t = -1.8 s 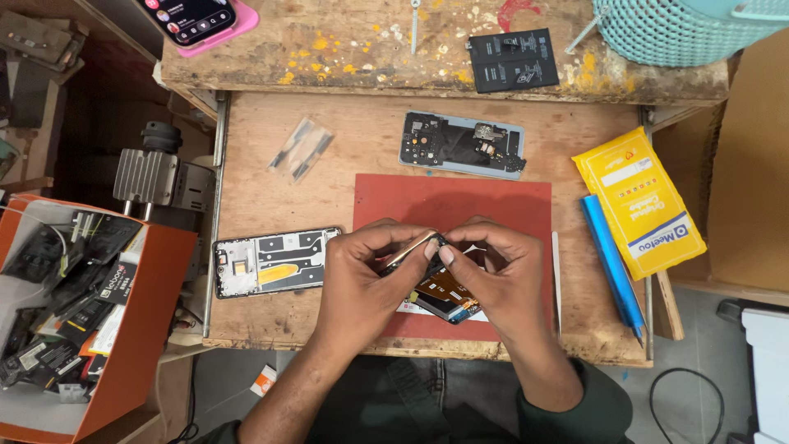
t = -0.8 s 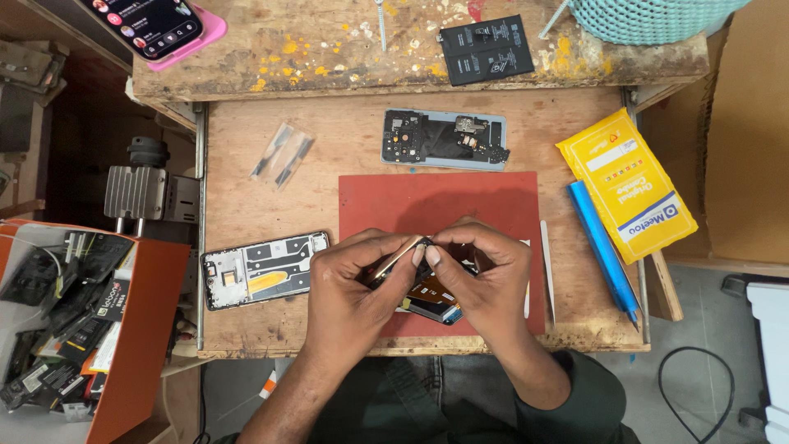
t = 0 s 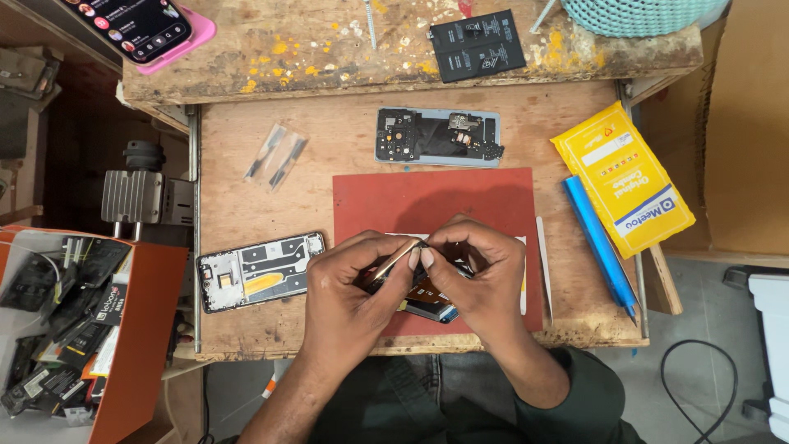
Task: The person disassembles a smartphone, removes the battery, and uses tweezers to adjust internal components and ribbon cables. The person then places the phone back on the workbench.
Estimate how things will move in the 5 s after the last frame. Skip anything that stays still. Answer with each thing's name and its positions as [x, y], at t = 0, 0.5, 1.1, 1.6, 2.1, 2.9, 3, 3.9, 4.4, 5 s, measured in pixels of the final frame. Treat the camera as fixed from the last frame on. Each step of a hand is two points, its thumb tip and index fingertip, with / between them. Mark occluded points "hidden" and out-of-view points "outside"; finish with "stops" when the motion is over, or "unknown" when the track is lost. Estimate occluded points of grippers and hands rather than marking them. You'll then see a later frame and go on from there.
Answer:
opened smartphone with orange ribbon cable: [415, 280] [414, 282] [419, 286] [416, 281] [421, 279] [421, 336] [420, 336] [418, 326] [414, 311] [409, 317]
left hand: [412, 258]/[417, 243] [413, 258]/[415, 245] [415, 262]/[421, 244] [419, 266]/[423, 242] [425, 276]/[429, 235] [424, 304]/[422, 265] [421, 302]/[422, 263] [426, 307]/[431, 268] [418, 297]/[422, 260] [398, 272]/[393, 241]
right hand: [422, 253]/[427, 248] [422, 255]/[426, 247] [425, 258]/[426, 251] [432, 262]/[433, 247] [443, 261]/[446, 240] [461, 300]/[456, 273] [459, 300]/[454, 274] [461, 304]/[459, 279] [452, 286]/[449, 263] [452, 293]/[441, 266]

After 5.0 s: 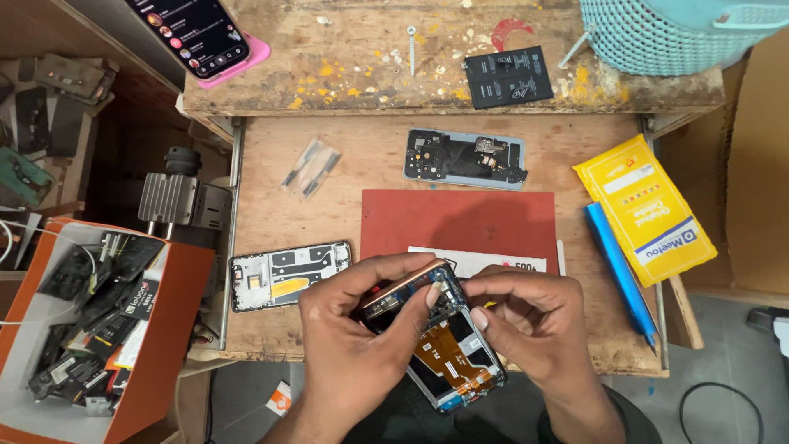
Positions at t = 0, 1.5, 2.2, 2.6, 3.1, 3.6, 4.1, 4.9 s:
opened smartphone with orange ribbon cable: [436, 334] [445, 310] [440, 311] [439, 311] [441, 311] [440, 313] [442, 314] [432, 307]
left hand: [431, 291]/[427, 261] [463, 287]/[456, 285] [460, 288]/[454, 282] [458, 287]/[452, 282] [461, 287]/[454, 286] [461, 291]/[458, 285] [463, 293]/[460, 277] [455, 289]/[450, 269]
right hand: [478, 314]/[468, 288] [476, 293]/[470, 267] [475, 303]/[470, 267] [471, 298]/[467, 268] [473, 294]/[469, 266] [472, 298]/[469, 269] [474, 297]/[471, 274] [474, 296]/[475, 268]

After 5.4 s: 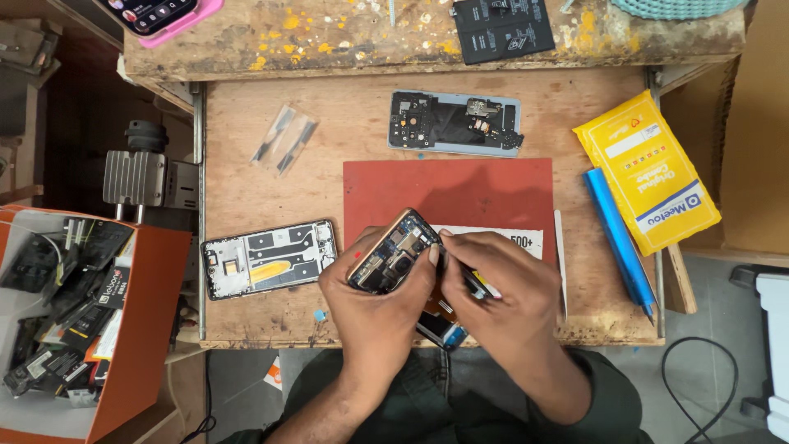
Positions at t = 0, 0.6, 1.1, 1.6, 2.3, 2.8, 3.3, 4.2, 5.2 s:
opened smartphone with orange ribbon cable: [413, 277] [437, 292] [444, 277] [451, 277] stops
black smartphone with lit screen: [153, 12] [153, 12] [153, 12] [153, 12] [153, 12] [153, 12] [153, 12] [153, 12] outside
pink phone stand: [186, 20] [186, 20] [186, 20] [186, 20] [186, 20] [186, 20] [186, 20] [186, 20] outside
left hand: [431, 248]/[427, 243] [408, 284]/[385, 267] [423, 256]/[422, 243] [430, 250]/[425, 253] [438, 251]/[438, 249] [440, 255]/[439, 249] [437, 256]/[438, 249] [170, 34]/outside outside
right hand: [450, 258]/[451, 235] [445, 282]/[436, 264] [464, 253]/[457, 230] [467, 251]/[463, 240] [487, 268]/[467, 247] [492, 268]/[467, 240] [489, 265]/[466, 240] [483, 263]/[468, 237] [481, 267]/[467, 241]

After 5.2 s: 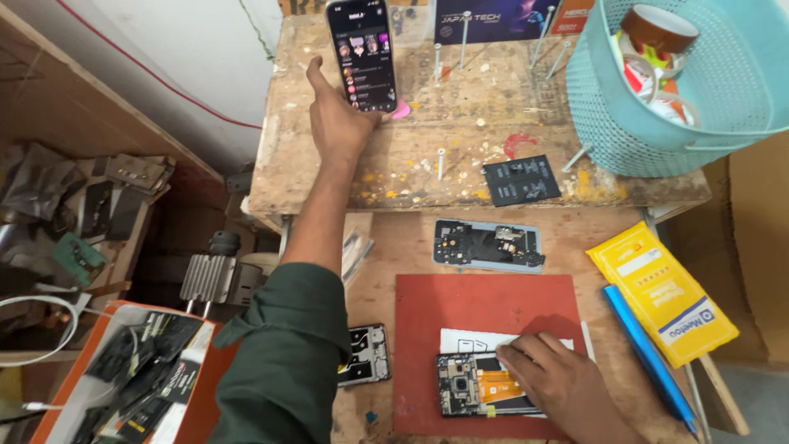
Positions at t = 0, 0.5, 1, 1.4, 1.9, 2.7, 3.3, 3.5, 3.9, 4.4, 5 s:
black smartphone with lit screen: [362, 57] [401, 41] [405, 61] stops
pink phone stand: [394, 111] [426, 93] [413, 94] stops
left hand: [381, 114]/[315, 60] [412, 94]/[354, 40] [477, 303]/[477, 291] [468, 389]/[473, 374] [478, 377]/[477, 370] [484, 370]/[475, 366] [496, 371]/[486, 366] [494, 371]/[487, 365] [495, 367]/[487, 365] [495, 368]/[486, 364] [509, 366]/[501, 362]
right hand: [519, 375]/[504, 349] [519, 374]/[503, 350] [523, 382]/[503, 350] [517, 380]/[505, 354] [515, 384]/[507, 362] [524, 383]/[505, 358] [524, 377]/[515, 361] [533, 377]/[529, 361] [526, 372]/[520, 361] [532, 367]/[529, 357] [533, 372]/[530, 363]

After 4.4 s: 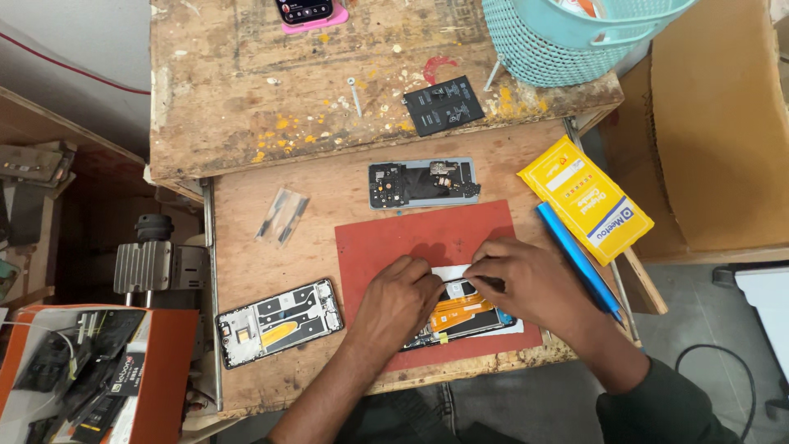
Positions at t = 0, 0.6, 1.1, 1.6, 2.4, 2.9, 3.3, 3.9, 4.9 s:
left hand: [440, 291]/[432, 289] [453, 287]/[446, 285] [440, 292]/[444, 283] [434, 291]/[427, 287] [434, 295]/[429, 295] [445, 296]/[440, 290] [450, 297]/[445, 289] [457, 294]/[445, 291] [463, 293]/[460, 285]
right hand: [474, 282]/[471, 275] [476, 288]/[472, 280] [488, 285]/[474, 274] [468, 284]/[470, 276] [473, 293]/[474, 285] [475, 294]/[478, 288] [477, 295]/[478, 288] [482, 296]/[477, 288] [488, 290]/[465, 262]

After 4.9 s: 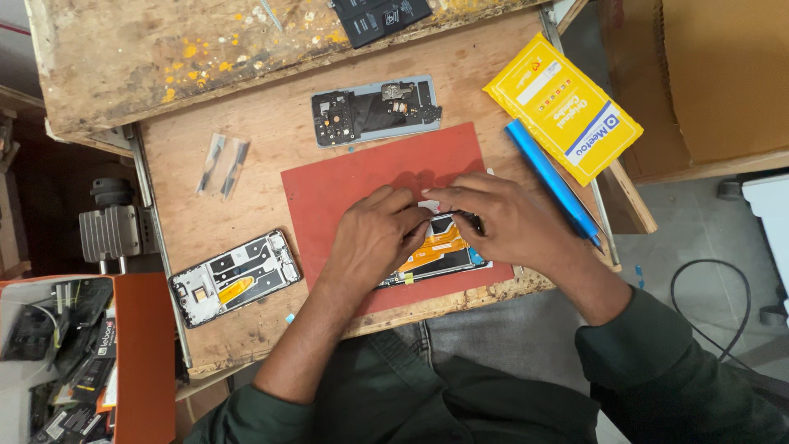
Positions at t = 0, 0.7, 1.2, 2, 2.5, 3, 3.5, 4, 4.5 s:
left hand: [427, 226]/[423, 218] [428, 225]/[424, 219] [427, 225]/[422, 220] [438, 220]/[429, 216] [441, 220]/[436, 213] [445, 222]/[441, 216] [453, 217]/[444, 214] [455, 222]/[447, 214] [420, 232]/[424, 217]
right hand: [454, 221]/[426, 191] [480, 211]/[470, 204] [473, 224]/[465, 215] [467, 219]/[465, 211] [473, 220]/[469, 213] [477, 217]/[467, 206] [465, 218]/[465, 211] [476, 214]/[466, 202] [474, 213]/[467, 201]

